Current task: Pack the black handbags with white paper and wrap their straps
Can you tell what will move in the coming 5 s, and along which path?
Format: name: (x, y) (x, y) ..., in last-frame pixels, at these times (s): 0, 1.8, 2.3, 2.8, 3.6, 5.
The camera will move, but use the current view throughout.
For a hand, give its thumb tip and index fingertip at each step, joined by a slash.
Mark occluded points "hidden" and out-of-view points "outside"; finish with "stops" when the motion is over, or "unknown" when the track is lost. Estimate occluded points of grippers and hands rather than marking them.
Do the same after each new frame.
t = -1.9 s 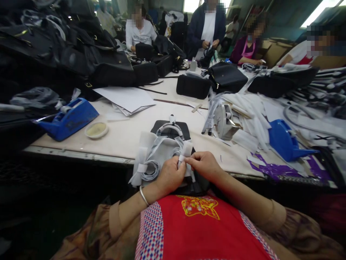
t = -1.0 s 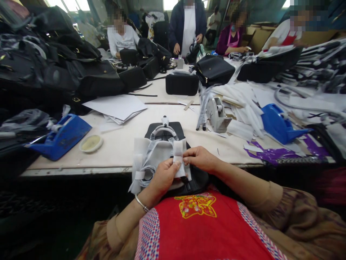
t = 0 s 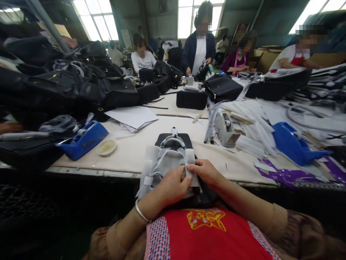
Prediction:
black handbag with gold clasp: (176, 172) (178, 169) (176, 168) (182, 172) (186, 174) (184, 170)
right hand: (186, 166)/(186, 168) (178, 151)/(170, 149) (192, 153)/(194, 151) (201, 161)/(198, 141) (208, 173)/(203, 170) (186, 152)/(181, 144)

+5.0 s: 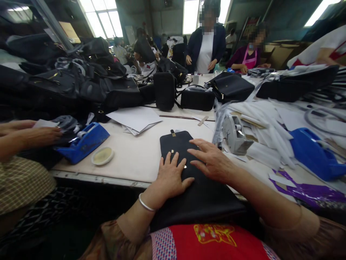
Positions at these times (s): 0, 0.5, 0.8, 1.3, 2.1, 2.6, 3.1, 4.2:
left hand: (194, 179)/(186, 158) (189, 174)/(184, 154) (184, 166)/(180, 151) (185, 163)/(183, 165) (188, 169)/(188, 166) (187, 162)/(185, 162) (183, 164)/(182, 164) (139, 169)/(138, 170)
right hand: (193, 163)/(186, 153) (184, 173)/(181, 157) (185, 172)/(181, 156) unknown

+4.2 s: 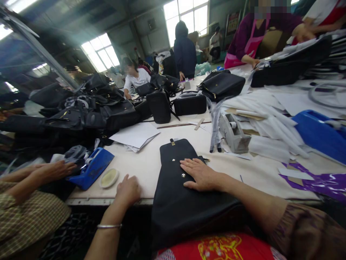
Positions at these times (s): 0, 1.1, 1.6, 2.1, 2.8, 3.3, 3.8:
black handbag with gold clasp: (187, 194) (186, 196) (184, 195) (180, 178) (183, 193) stops
left hand: (140, 186)/(140, 187) (176, 147)/(174, 147) (166, 154)/(161, 154) (167, 162)/(166, 170) (168, 162)/(172, 171) (162, 169)/(162, 172) (156, 168)/(156, 168)

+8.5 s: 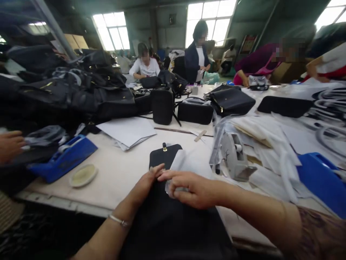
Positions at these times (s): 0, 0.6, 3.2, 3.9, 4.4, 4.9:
black handbag with gold clasp: (176, 213) (166, 224) (173, 223) (177, 190) (176, 206) (175, 221)
thin white paper sheet: (177, 170) (164, 184) (170, 188) (172, 178) (171, 184) (174, 195)
white foam roll: hidden hidden hidden hidden (295, 156) (164, 169)
left hand: (153, 167)/(165, 165) (156, 172)/(156, 171) (181, 184)/(183, 173) (175, 192)/(175, 172) (177, 198)/(177, 174) (179, 208)/(177, 177)
right hand: (179, 195)/(175, 204) (162, 198)/(160, 189) (166, 212)/(162, 188) (267, 179)/(262, 171) (291, 178)/(288, 178) (184, 169)/(180, 166)

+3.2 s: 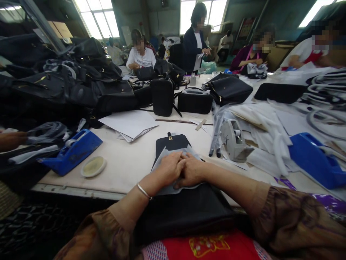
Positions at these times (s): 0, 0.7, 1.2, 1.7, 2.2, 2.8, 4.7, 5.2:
black handbag with gold clasp: (183, 196) (183, 172) (183, 184) (184, 196) (183, 193) (183, 191) (180, 208) (182, 207)
thin white paper sheet: (177, 170) (178, 162) (178, 167) (181, 175) (181, 175) (180, 174) (167, 193) (173, 195)
white foam roll: hidden hidden (286, 133) (171, 154) (171, 155) (173, 157) hidden hidden
left hand: (188, 164)/(188, 156) (181, 173)/(180, 157) (184, 177)/(182, 158) (187, 185)/(182, 160) (186, 185)/(180, 160) (187, 185)/(181, 160) (163, 178)/(163, 181) (166, 187)/(164, 178)
right hand: (176, 189)/(170, 171) (262, 155)/(258, 149) (282, 153)/(280, 153) (189, 153)/(184, 151) (189, 153)/(186, 154) (165, 137)/(171, 134) (179, 201)/(176, 192) (200, 181)/(201, 170)

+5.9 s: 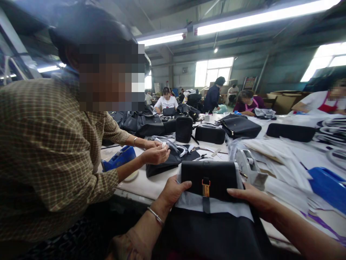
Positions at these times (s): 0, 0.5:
black handbag with gold clasp: (214, 215) (223, 166)
thin white paper sheet: (212, 205) (221, 162)
left hand: (192, 183)/(191, 178) (201, 147)/(199, 147)
right hand: (228, 190)/(221, 182) (227, 149)/(225, 151)

